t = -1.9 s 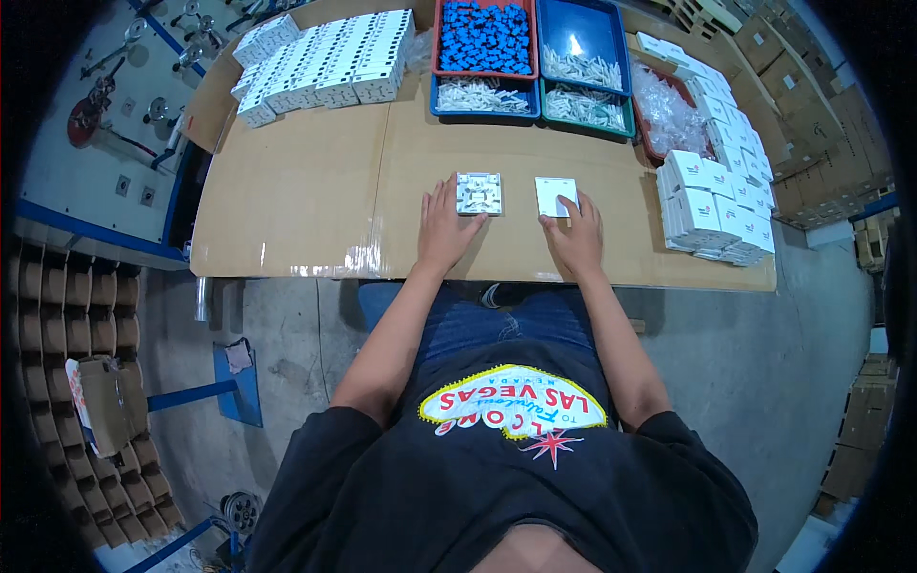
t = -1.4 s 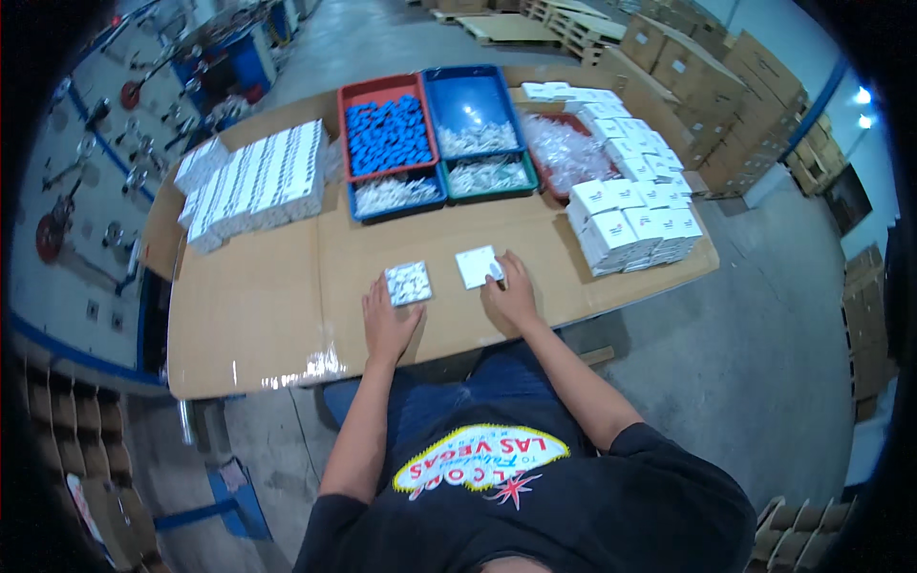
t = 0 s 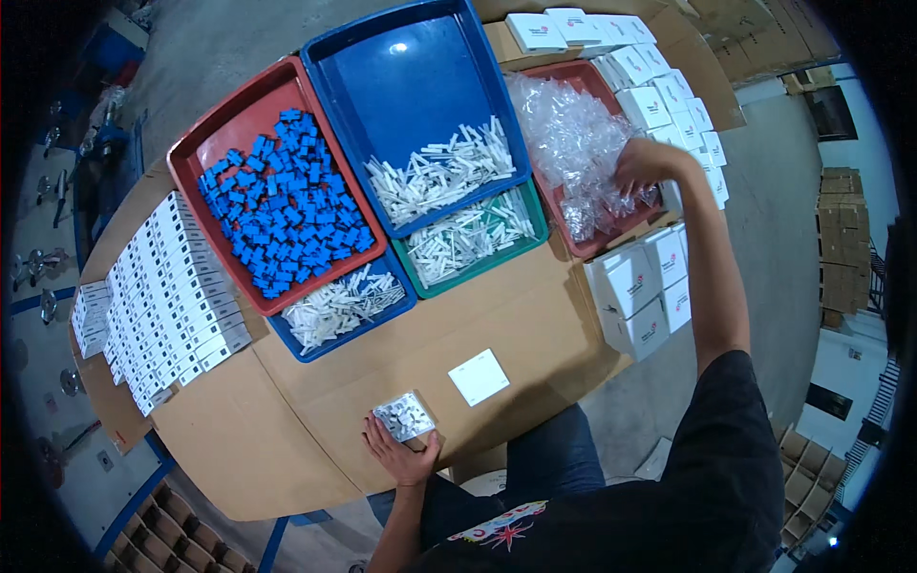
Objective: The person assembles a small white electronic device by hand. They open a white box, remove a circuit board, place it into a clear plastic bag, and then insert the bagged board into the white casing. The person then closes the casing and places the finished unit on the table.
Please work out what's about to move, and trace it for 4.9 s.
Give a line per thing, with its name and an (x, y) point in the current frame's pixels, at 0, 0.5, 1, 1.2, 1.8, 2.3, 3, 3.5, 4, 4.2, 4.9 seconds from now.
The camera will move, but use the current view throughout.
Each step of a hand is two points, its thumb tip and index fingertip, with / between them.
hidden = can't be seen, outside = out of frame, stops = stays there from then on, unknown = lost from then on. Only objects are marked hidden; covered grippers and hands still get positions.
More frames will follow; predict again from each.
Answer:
small clear plastic bag: hidden hidden hidden hidden hidden hidden (599, 182) (454, 463) (451, 480) (453, 479) (467, 469)
pile of clear plastic bags: (576, 145) (576, 134) (572, 130) (573, 127) (580, 124) stops
left hand: (432, 432)/(376, 417) (430, 432)/(374, 416) (431, 432)/(376, 417) (429, 432)/(375, 416) (428, 431)/(375, 416) (431, 431)/(374, 417) (425, 425)/(371, 417) (436, 469)/(440, 459) (433, 485)/(438, 475) (436, 484)/(440, 474) (447, 480)/(449, 472)
right hand: (616, 183)/(621, 184) (587, 135)/(578, 129) (608, 204)/(600, 190) (590, 193)/(584, 177) (613, 62)/(615, 59) (622, 48)/(622, 46) (603, 180)/(590, 152) (466, 461)/(459, 453) (457, 479)/(451, 471) (461, 473)/(456, 468) (486, 458)/(482, 448)

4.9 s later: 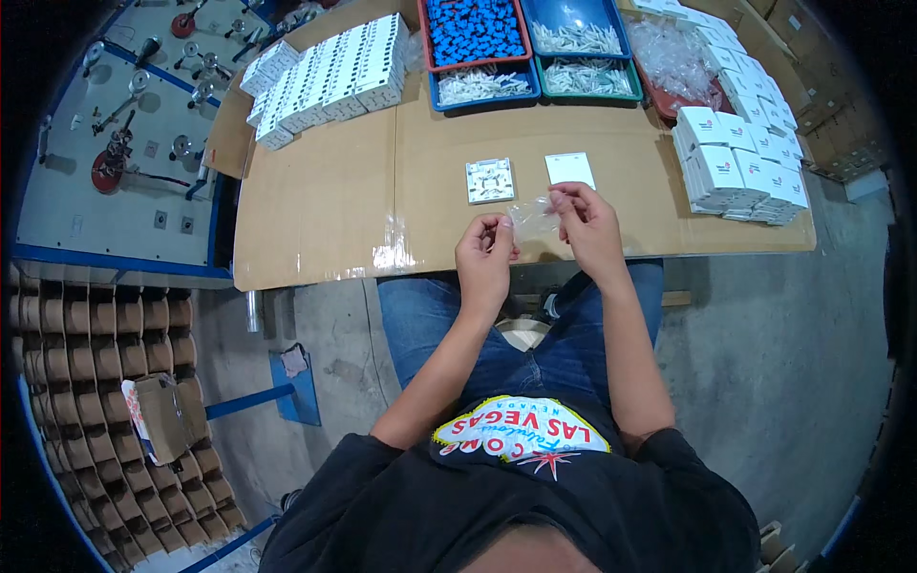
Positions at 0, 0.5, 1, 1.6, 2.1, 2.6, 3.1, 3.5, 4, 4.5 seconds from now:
small clear plastic bag: (532, 218) (521, 213) (509, 214) (513, 209) (499, 225) (497, 225) (512, 226) (512, 218) (510, 240) (460, 210)
left hand: (506, 219)/(511, 222) (502, 218)/(504, 219) (505, 219)/(511, 219) (512, 220)/(522, 225) (486, 214)/(494, 219) (486, 214)/(491, 219) (509, 221)/(512, 217) (499, 213)/(501, 200) (522, 247)/(516, 219) (469, 207)/(459, 197)
right hand: (558, 195)/(556, 196) (536, 223)/(534, 209) (516, 235)/(515, 216) (536, 211)/(531, 200) (515, 228)/(517, 213) (520, 227)/(512, 218) (534, 223)/(524, 222) (534, 220)/(527, 221) (530, 227)/(529, 230) (591, 128)/(586, 126)

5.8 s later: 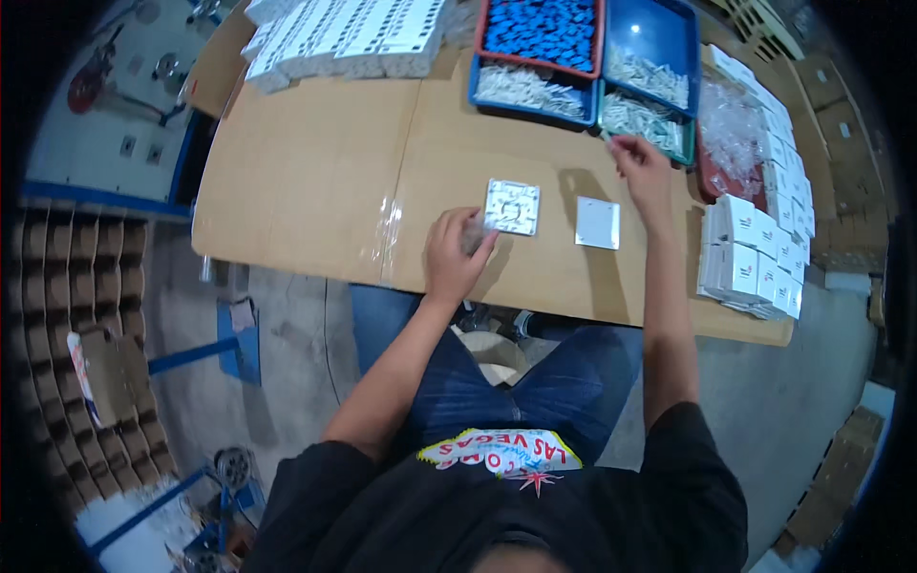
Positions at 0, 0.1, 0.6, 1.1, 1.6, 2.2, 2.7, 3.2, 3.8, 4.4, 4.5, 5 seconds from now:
small white plastic part: (606, 138) (550, 188) (498, 217) hidden hidden hidden hidden hidden hidden hidden hidden hidden
small white plastic part: hidden hidden hidden hidden hidden hidden (579, 95) (508, 203) hidden hidden hidden hidden
right hand: (618, 136)/(619, 133) (560, 192)/(559, 188) (507, 222)/(504, 213) (498, 218)/(496, 217) (488, 218)/(486, 220) (573, 101)/(567, 95) (582, 97)/(583, 92) (517, 201)/(516, 194) (498, 213)/(492, 215) (485, 221)/(482, 217) (490, 217)/(485, 215) (649, 134)/(649, 130)

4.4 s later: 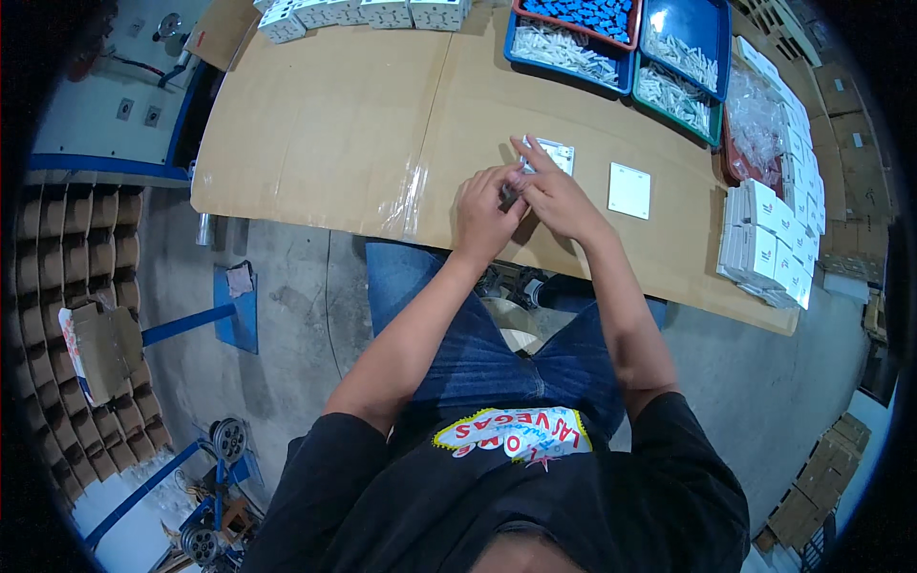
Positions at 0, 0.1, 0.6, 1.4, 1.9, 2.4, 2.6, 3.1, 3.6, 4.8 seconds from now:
small white plastic part: hidden hidden hidden (659, 107) (678, 118) (532, 180) hidden hidden hidden hidden
right hand: (516, 179)/(510, 175) (522, 174)/(513, 173) (674, 111)/(674, 107) (660, 111)/(660, 107) (674, 115)/(675, 114) (540, 180)/(540, 173) (533, 177)/(530, 173) (516, 188)/(513, 192) (660, 99)/(658, 94) (694, 89)/(694, 88)

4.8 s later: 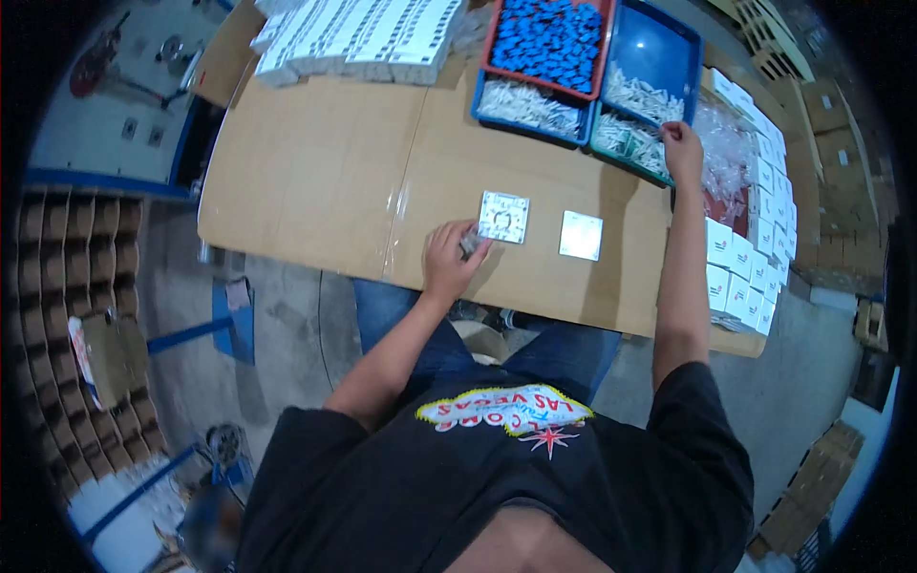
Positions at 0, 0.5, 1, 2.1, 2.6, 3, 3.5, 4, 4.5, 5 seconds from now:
small clear plastic bag: (470, 241) (478, 240) (475, 237) (491, 223) (524, 251) (516, 238) (534, 253) (514, 252) (524, 236) (526, 245)
thin translucent tube: hidden hidden hidden (575, 189) (559, 208) (546, 227) hidden hidden hidden hidden
left hand: (489, 242)/(477, 225) (491, 244)/(481, 222) (491, 239)/(480, 222) (471, 192)/(517, 186) (509, 212)/(540, 216) (497, 210)/(529, 217) (523, 237)/(538, 233) (511, 232)/(527, 226) (530, 242)/(534, 237) (524, 242)/(525, 230)
right hand: (663, 131)/(664, 129) (493, 233)/(492, 226) (553, 145)/(555, 144) (595, 196)/(595, 188) (587, 214)/(589, 205) (572, 233)/(577, 226) (552, 242)/(555, 233) (536, 251)/(535, 245) (547, 248)/(544, 233) (546, 247)/(545, 239)

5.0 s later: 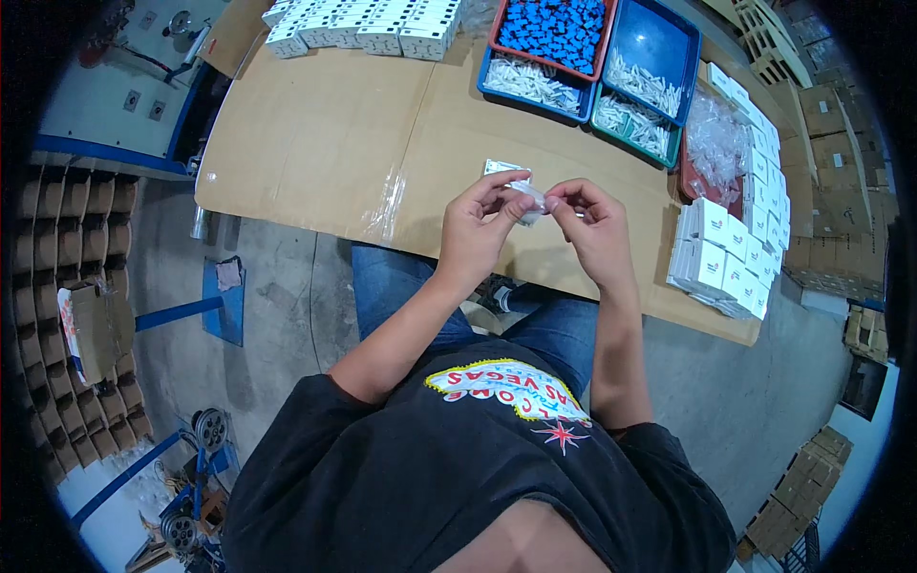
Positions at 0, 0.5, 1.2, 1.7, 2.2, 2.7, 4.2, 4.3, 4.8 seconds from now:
small clear plastic bag: (529, 202) (526, 196) (526, 201) (521, 199) (524, 203) (522, 207) (497, 240) (500, 221) (500, 188)
left hand: (527, 198)/(528, 188) (519, 192)/(523, 186) (514, 188)/(521, 184) (515, 188)/(519, 181) (517, 191)/(520, 186) (519, 192)/(521, 185) (489, 228)/(492, 226) (494, 213)/(495, 205) (495, 190)/(494, 180)
right hand: (548, 204)/(546, 198) (546, 202)/(546, 196) (542, 196)/(544, 188) (536, 198)/(536, 190) (536, 197)/(537, 192) (529, 199)/(530, 191) (509, 245)/(505, 236) (511, 230)/(509, 219) (514, 193)/(514, 188)

